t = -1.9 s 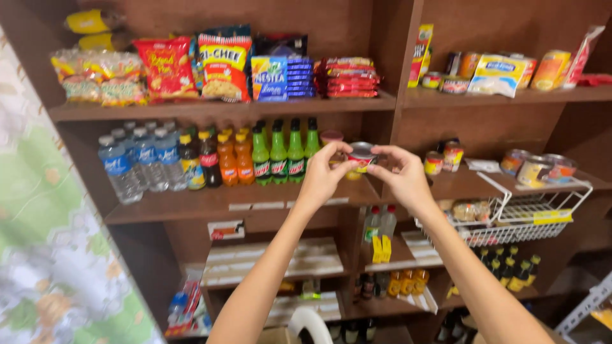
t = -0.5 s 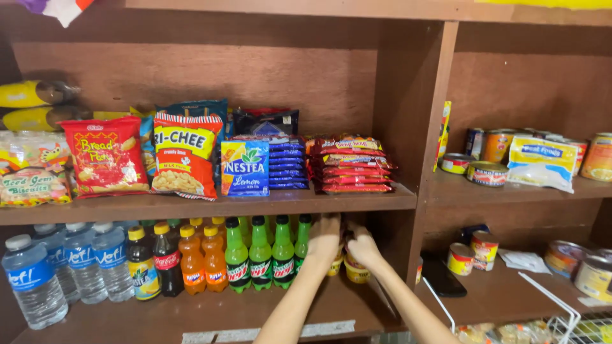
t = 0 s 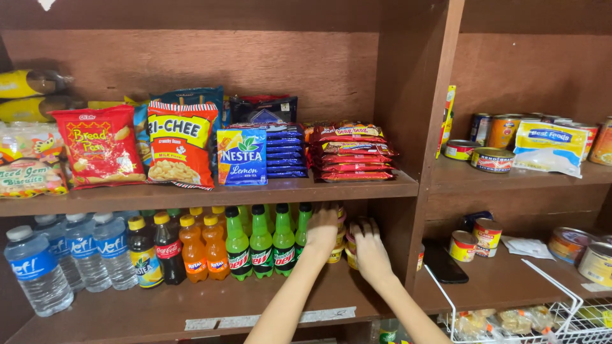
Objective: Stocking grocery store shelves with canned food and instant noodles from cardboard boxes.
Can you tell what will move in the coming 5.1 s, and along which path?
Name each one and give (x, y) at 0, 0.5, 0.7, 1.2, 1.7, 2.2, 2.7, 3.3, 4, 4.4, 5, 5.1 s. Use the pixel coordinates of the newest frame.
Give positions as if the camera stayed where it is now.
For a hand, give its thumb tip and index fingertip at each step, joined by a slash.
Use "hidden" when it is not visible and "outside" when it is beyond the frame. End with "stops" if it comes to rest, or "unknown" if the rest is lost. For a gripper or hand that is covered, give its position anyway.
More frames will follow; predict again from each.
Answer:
small flat tin with dark red label: (335, 212) (327, 196) stops
left hand: (333, 223)/(332, 219) (351, 287)/(353, 275) outside outside outside outside outside outside outside outside outside outside
right hand: (354, 247)/(354, 223) (360, 292)/(361, 270) outside outside outside outside outside outside outside outside outside outside

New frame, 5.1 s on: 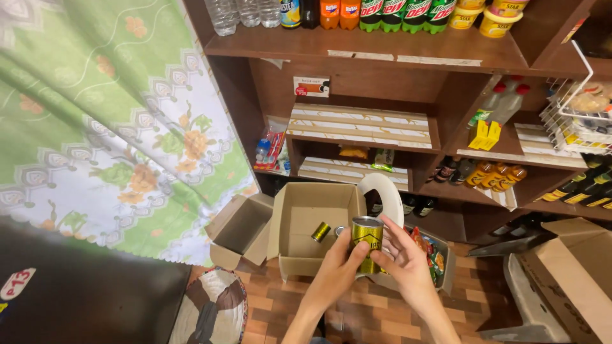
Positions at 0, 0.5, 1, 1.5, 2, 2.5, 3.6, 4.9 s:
gold Philips peas can: (366, 245) (337, 246) (303, 210) (269, 109) (326, 85) (430, 66) (462, 28) (463, 13)
left hand: (365, 243)/(368, 230) (336, 261)/(332, 230) (299, 228)/(291, 196) (261, 119)/(255, 94) (313, 90)/(317, 66) (424, 73)/(426, 47) (463, 33)/(464, 6) (456, 34)/(453, 30)
right hand: (374, 258)/(383, 218) (345, 261)/(348, 218) (314, 225)/(312, 201) (274, 124)/(274, 104) (328, 101)/(335, 86) (433, 76)/(442, 60) (463, 38)/(485, 11) (474, 30)/(473, 10)

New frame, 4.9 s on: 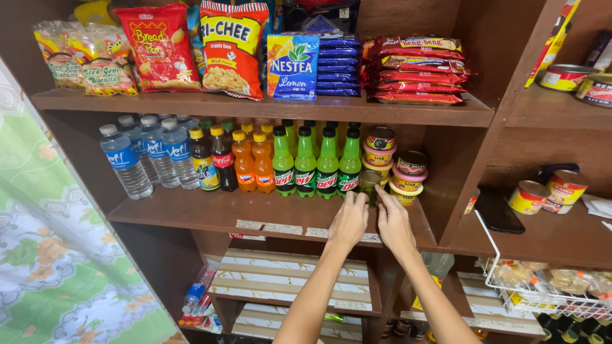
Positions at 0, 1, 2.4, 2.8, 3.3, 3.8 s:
left hand: (367, 205)/(365, 200) (318, 327)/(317, 321) outside outside outside outside
right hand: (381, 204)/(377, 186) (317, 334)/(319, 323) outside outside outside outside

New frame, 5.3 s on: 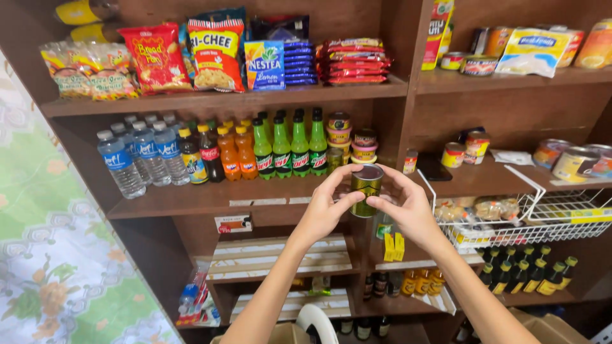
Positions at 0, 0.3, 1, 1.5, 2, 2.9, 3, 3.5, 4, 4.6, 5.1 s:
gold Philips peas can: (365, 190) (365, 160) (356, 176) (354, 174) (352, 167) (352, 162) (352, 162) (352, 161) (357, 166) stops
left hand: (361, 196)/(361, 168) (363, 165)/(354, 139) (356, 177)/(349, 165) (352, 174)/(345, 167) (346, 176)/(345, 172) (347, 182)/(349, 170) (348, 182)/(349, 170) (347, 183)/(350, 169) (340, 212)/(339, 207) outside outside
right hand: (371, 201)/(374, 166) (370, 167)/(372, 139) (358, 181)/(360, 161) (355, 179)/(359, 159) (357, 177)/(361, 166) (360, 176)/(358, 169) (360, 177)/(357, 169) (360, 177)/(357, 168) (345, 209)/(345, 206) outside outside

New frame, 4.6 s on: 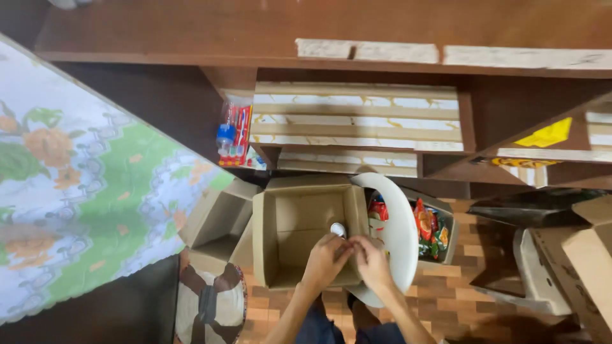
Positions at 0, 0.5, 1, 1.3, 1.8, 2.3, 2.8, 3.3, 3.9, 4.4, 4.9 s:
gold Philips peas can: hidden (338, 233) (331, 241) (331, 252) (341, 315) outside outside outside outside outside outside
left hand: (350, 257)/(348, 254) (327, 244)/(325, 240) (323, 252)/(328, 238) (317, 265)/(324, 249) (335, 338)/(338, 305) outside outside outside outside outside outside
right hand: (359, 251)/(354, 243) (336, 247)/(337, 232) (329, 245)/(339, 229) (328, 259)/(338, 240) (358, 310)/(353, 294) outside outside outside outside outside outside

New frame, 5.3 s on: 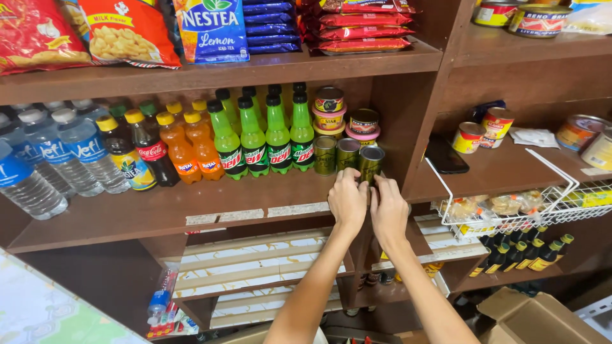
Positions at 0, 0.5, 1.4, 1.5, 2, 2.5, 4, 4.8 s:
left hand: (365, 182)/(358, 176) (364, 187)/(365, 176) (364, 191)/(364, 174) (362, 198)/(362, 185) outside outside outside outside
right hand: (373, 187)/(376, 177) (373, 189)/(374, 175) (374, 193)/(371, 176) (373, 202)/(368, 188) outside outside outside outside

